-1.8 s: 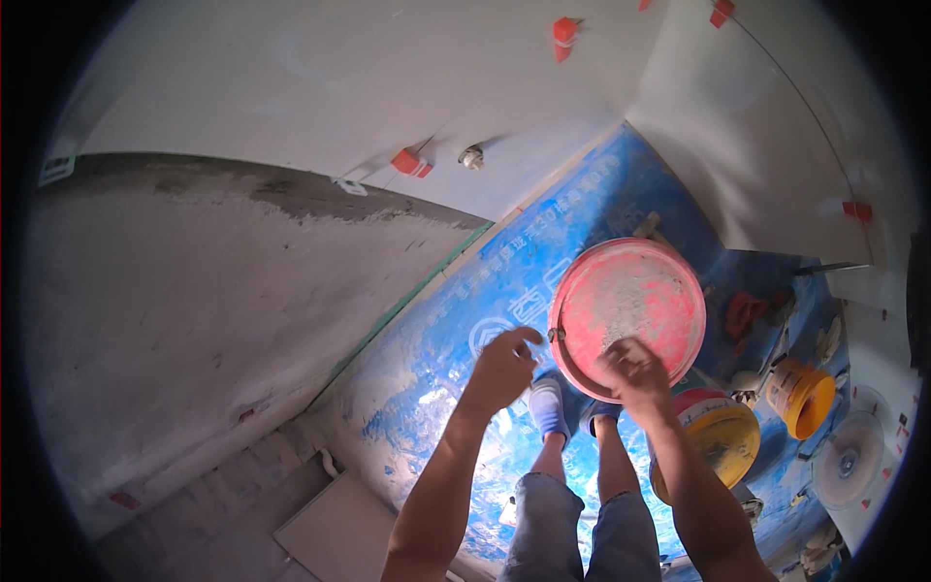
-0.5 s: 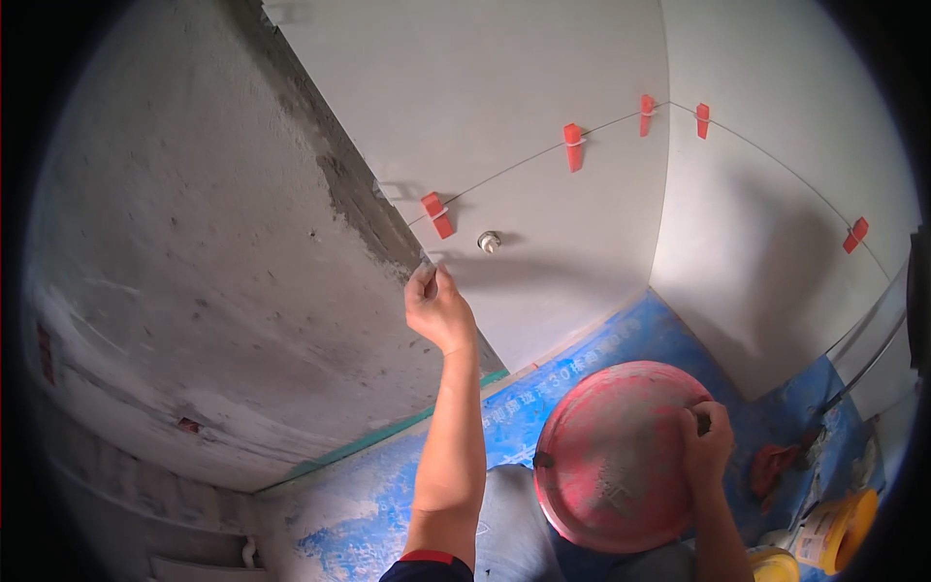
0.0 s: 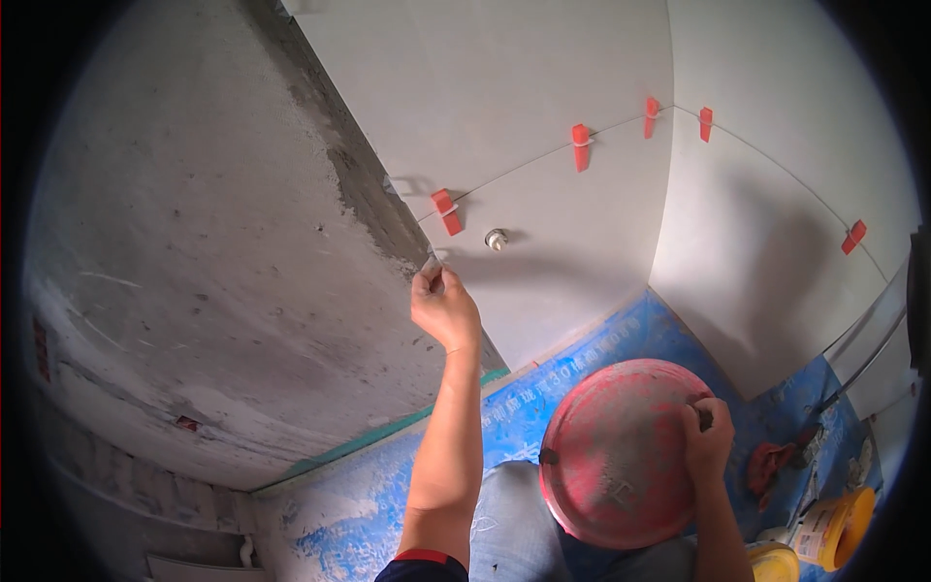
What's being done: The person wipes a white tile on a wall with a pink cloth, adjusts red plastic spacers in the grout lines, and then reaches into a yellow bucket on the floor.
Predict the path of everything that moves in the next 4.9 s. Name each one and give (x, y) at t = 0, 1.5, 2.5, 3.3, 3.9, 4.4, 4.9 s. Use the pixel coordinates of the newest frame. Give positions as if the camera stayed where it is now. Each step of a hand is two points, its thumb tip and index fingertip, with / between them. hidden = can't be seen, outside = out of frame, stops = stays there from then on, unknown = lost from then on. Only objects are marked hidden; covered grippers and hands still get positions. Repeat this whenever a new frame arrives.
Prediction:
left hand: (444, 268)/(443, 270) (478, 343)/(475, 349) (556, 388)/(553, 387) (505, 393)/(505, 398) (506, 375)/(507, 380) stops
right hand: (691, 409)/(699, 410) (681, 418)/(681, 418) (686, 426)/(680, 416) (705, 388)/(725, 365) (701, 386)/(719, 371) (700, 386)/(716, 375) (698, 384)/(714, 377)

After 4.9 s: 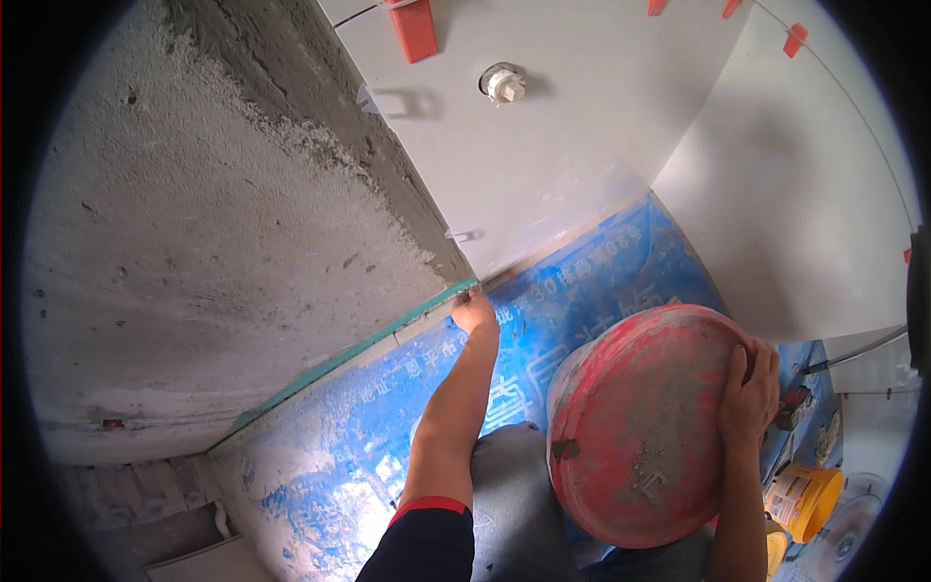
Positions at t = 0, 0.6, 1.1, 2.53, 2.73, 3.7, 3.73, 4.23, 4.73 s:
left hand: (475, 284)/(476, 286) (483, 279)/(484, 283) (487, 280)/(485, 281) (434, 290)/(427, 306) (454, 239)/(443, 245) outside outside unknown
right hand: (745, 350)/(757, 341) (746, 351)/(756, 343) (746, 351)/(757, 342) (731, 517)/(743, 502) outside unknown

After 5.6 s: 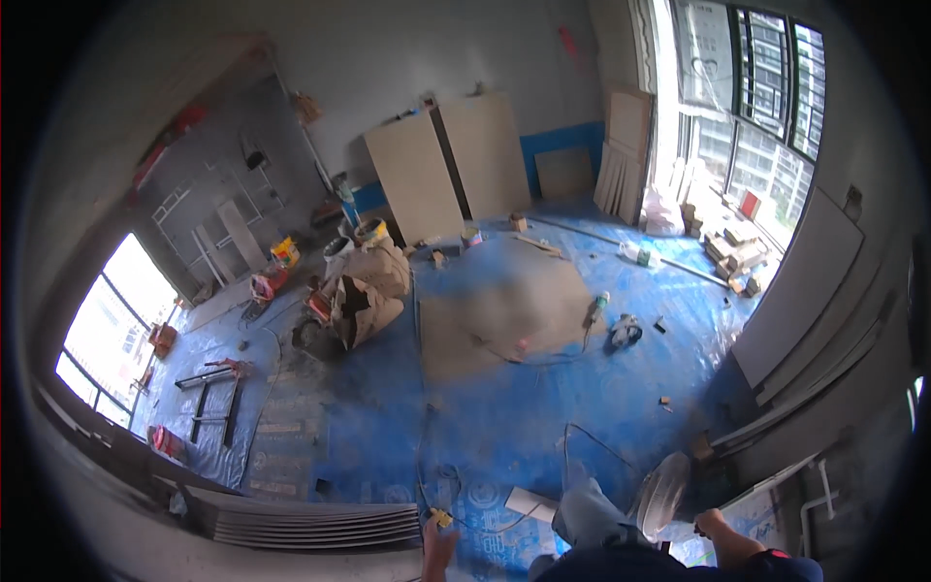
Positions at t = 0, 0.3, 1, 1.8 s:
left hand: (448, 528)/(442, 520) (458, 465)/(460, 462) (452, 401)/(453, 400) (501, 269)/(500, 273)
right hand: (688, 524)/(692, 529) (634, 491)/(636, 491) (552, 311)/(557, 314) (588, 222)/(590, 224)

